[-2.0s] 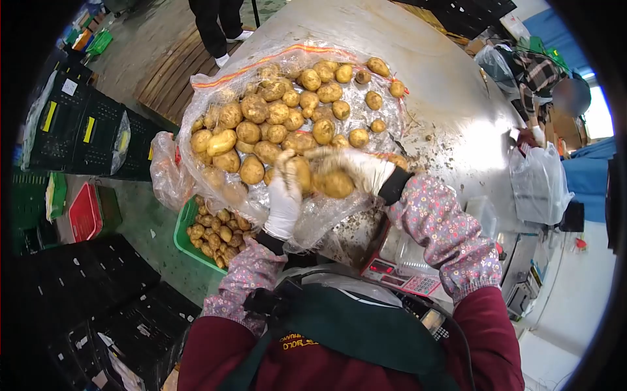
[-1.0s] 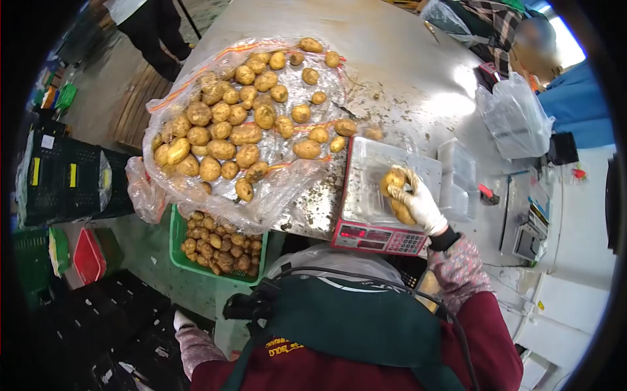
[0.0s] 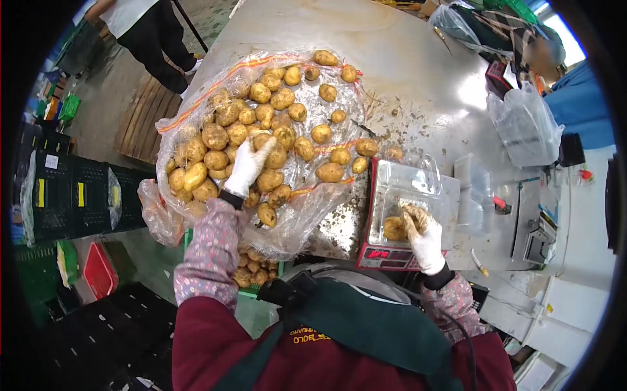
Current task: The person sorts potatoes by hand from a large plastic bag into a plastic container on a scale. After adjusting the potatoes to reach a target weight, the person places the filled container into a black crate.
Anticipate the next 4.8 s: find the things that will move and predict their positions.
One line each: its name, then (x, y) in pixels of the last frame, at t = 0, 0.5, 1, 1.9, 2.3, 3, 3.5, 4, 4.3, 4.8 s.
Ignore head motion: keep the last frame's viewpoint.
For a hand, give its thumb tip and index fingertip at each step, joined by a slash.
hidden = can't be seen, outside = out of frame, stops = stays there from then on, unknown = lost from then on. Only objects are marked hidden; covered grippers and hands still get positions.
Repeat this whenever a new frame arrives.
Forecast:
large oblong potato: (263, 143) (306, 192) (364, 204) (401, 220) (408, 208) (412, 203) stops
small round yellow potato: (340, 155) (340, 155) (340, 155) (340, 155) (340, 155) (340, 155) (340, 155) (340, 155) (333, 145) (398, 227)
left hand: (276, 145)/(270, 138) (293, 179)/(301, 169) (347, 197)/(344, 182) (390, 216)/(391, 213) (380, 221)/(384, 209) (373, 178)/(371, 173) (355, 214)/(351, 197) (347, 164)/(337, 148) (339, 141)/(347, 146) (407, 237)/(411, 215)
right hand: (403, 217)/(403, 205) (305, 209)/(315, 192) (358, 219)/(388, 179) (405, 235)/(421, 206) (416, 225)/(418, 191) (459, 224)/(452, 222) (460, 232)/(440, 232) (449, 228)/(442, 222) (462, 227)/(456, 221) (416, 244)/(425, 220)

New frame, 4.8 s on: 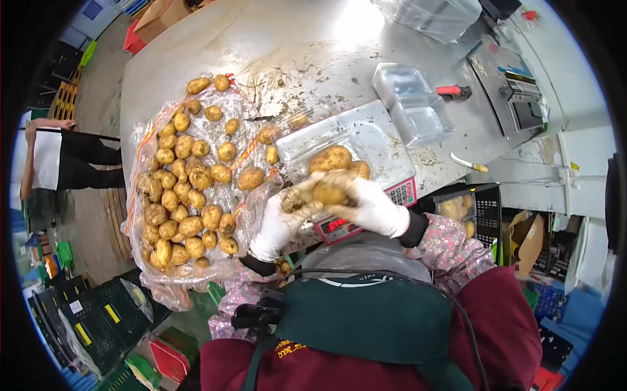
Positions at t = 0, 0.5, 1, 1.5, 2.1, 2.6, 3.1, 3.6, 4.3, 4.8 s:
oval brown potato: (359, 170) (359, 170) (359, 170) (359, 170) (359, 170) (461, 255) (477, 224) hidden hidden hidden
plump oval potato: (325, 195) (325, 195) (325, 195) (325, 195) (325, 195) (453, 244) (481, 212) hidden hidden hidden
large oblong potato: (330, 160) (330, 160) (330, 160) (330, 160) (330, 160) (455, 213) (489, 209) hidden hidden hidden
small round yellow potato: (328, 193) (341, 156) (339, 152) (339, 152) (339, 152) (440, 216) (478, 222) hidden hidden hidden
clear plastic clamshell container: (335, 166) (329, 176) (328, 178) (331, 164) (342, 163) (452, 230) (476, 216) hidden hidden hidden
clear plastic clamshell container: hidden hidden hidden (419, 122) (419, 122) (419, 122) (420, 125) (428, 93) (368, 154) (368, 154)
round dirt-speckled potato: (200, 177) (200, 177) (200, 177) (200, 177) (200, 177) (200, 177) (200, 177) (200, 177) (200, 177) (196, 193)
left hand: (320, 206)/(316, 180) (336, 181)/(332, 155) (269, 176)/(285, 166) (305, 200)/(298, 189) (305, 174)/(305, 158) (467, 189)/(467, 184) (431, 137)/(424, 132) (435, 114)/(437, 102) (220, 193)/(195, 190) (203, 196)/(184, 195)
right hand: (330, 209)/(321, 181) (340, 171)/(346, 139) (367, 175)/(366, 171) (380, 178)/(374, 167) (386, 203)/(380, 196) (472, 239)/(466, 227) (485, 224)/(481, 219) (492, 217)/(486, 216) (395, 89)/(388, 80) (200, 156)/(195, 153)

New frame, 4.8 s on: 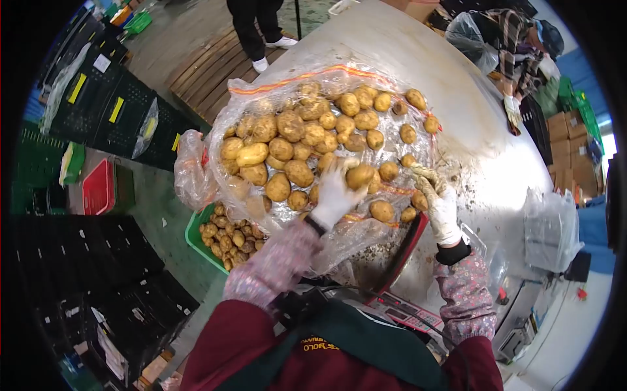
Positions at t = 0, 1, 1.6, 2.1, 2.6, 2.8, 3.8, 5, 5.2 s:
round dirt-speckled potato: (361, 176) (300, 151) (274, 225) (299, 217) (327, 207) (373, 225) (476, 314) (449, 297) (449, 297)
large rough brown potato: hidden hidden (298, 167) (349, 157) (469, 272) (472, 296) hidden (456, 301) (456, 301)
round golden potato: hidden hidden hidden hidden (344, 178) (383, 194) hidden (457, 278) (457, 278)
left hand: (363, 186)/(353, 164) (285, 169)/(274, 148) (265, 218)/(267, 211) (286, 158)/(291, 141) (327, 187)/(347, 185) (380, 199)/(396, 207) (476, 331)/(489, 301) (466, 249)/(459, 246) (481, 291)/(479, 282)
right hand: (420, 179)/(415, 169) (312, 162)/(300, 159) (291, 181)/(309, 164) (375, 149)/(346, 145) (490, 275)/(469, 254) (489, 299)/(479, 283) (479, 323)/(482, 314) (458, 316)/(468, 309) (457, 317)/(459, 308)

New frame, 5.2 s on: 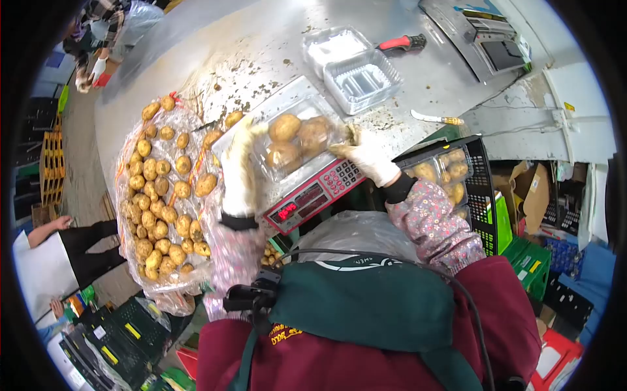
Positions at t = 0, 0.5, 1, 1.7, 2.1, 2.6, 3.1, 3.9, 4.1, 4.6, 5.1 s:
clear plastic clamshell container: (297, 140) (296, 136) (357, 164) (459, 196) (459, 198) hidden hidden hidden hidden hidden hidden
clear plastic clamshell container: (362, 81) (362, 81) (362, 81) (369, 85) (362, 78) (306, 132) (272, 157) stops
round dirt-speckled potato: (282, 156) (282, 156) (362, 186) hidden hidden hidden hidden hidden hidden hidden hidden
large rough brown potato: (315, 134) (315, 134) (374, 158) (461, 204) hidden hidden hidden hidden hidden hidden hidden
round golden potato: (284, 127) (284, 127) (332, 143) (467, 190) hidden hidden hidden hidden hidden hidden hidden
round brown potato: hidden hidden hidden hidden hidden hidden (178, 228) (167, 237) (168, 245) (172, 280) (190, 328)
left hand: (249, 131)/(258, 120) (273, 178)/(271, 177) (323, 129)/(325, 128) (373, 100)/(368, 97) (365, 84)/(363, 77) (320, 184)/(322, 167) (187, 226)/(176, 231) (158, 255)/(157, 244) (158, 263)/(164, 247) (164, 300)/(163, 282) (187, 329)/(178, 333)
right hand: (331, 145)/(334, 131) (337, 141)/(338, 141) (393, 166)/(383, 157) (463, 209)/(467, 200) (473, 199)/(470, 203) (488, 146)/(491, 144) (329, 41)/(326, 32) (168, 253)/(150, 231) (170, 262)/(150, 239) (163, 258)/(167, 252) (206, 303)/(196, 294)

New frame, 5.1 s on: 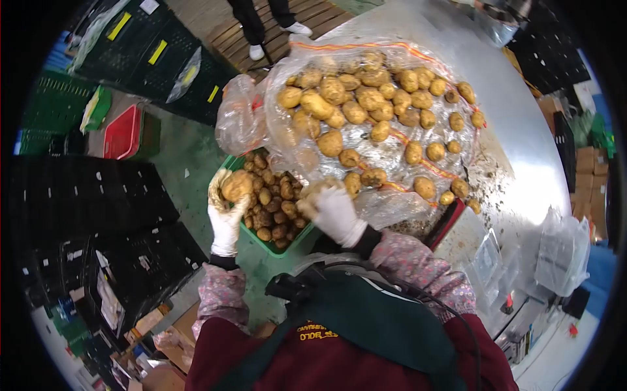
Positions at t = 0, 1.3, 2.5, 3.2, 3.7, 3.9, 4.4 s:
clear plastic clamshell container: (475, 274) (475, 274) (475, 274) (475, 274) (475, 274) (475, 274) (466, 284)
round brown potato: (236, 186) (351, 187) (448, 218) (461, 294) (454, 290) stops
tapered golden potato: (330, 143) (330, 143) (433, 181) (481, 277) (471, 279) stops
long pale yellow potato: (316, 105) (316, 105) (232, 182) (456, 271) stops
left hand: (248, 195)/(225, 171) (243, 167)/(239, 157) (210, 178)/(245, 161) (469, 279)/(477, 265) (468, 243)/(477, 235) (430, 199)/(433, 184) (474, 237)/(471, 239)
right hand: (304, 221)/(303, 196) (362, 162)/(340, 169) (464, 197)/(447, 180) (485, 284)/(492, 275) (485, 312)/(491, 309) (476, 321)/(481, 317) (468, 304)/(487, 300)

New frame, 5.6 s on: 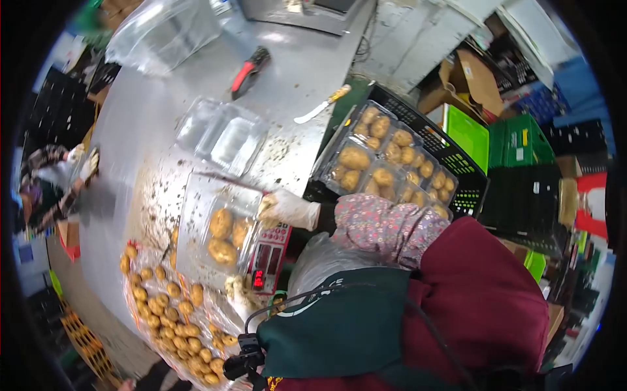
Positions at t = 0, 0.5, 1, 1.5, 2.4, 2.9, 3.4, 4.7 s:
clear plastic clamshell container: (227, 235) (296, 207) (437, 168) (430, 169) hidden hidden hidden hidden
clear plastic clamshell container: (235, 143) (235, 143) (238, 140) (208, 127) (191, 261) stops
round brown potato: (241, 233) (323, 210) (441, 182) hidden hidden hidden hidden hidden
tapered golden potato: (220, 223) (295, 186) (445, 155) hidden hidden hidden hidden hidden
long pale yellow potato: (221, 251) (296, 229) (426, 168) hidden hidden hidden hidden hidden
oval tan potato: (197, 294) (197, 294) (197, 294) (197, 294) (197, 294) (190, 293) (208, 339) (227, 347)
small tan potato: (173, 267) (173, 267) (173, 267) (173, 267) (173, 267) (173, 267) (173, 267) (224, 317)
left hand: (236, 278)/(232, 278) (247, 201)/(254, 183) (247, 146)/(242, 152) (204, 138)/(202, 135) (238, 311)/(220, 314) (250, 319)/(226, 321) (196, 353)/(195, 338) (206, 356)/(201, 343)
right hand: (261, 218)/(261, 218) (318, 195)/(301, 190) (451, 163)/(443, 160) (452, 150)/(448, 158) (152, 244)/(142, 241) (192, 304)/(184, 296) (194, 341)/(196, 339) (189, 324)/(178, 319)

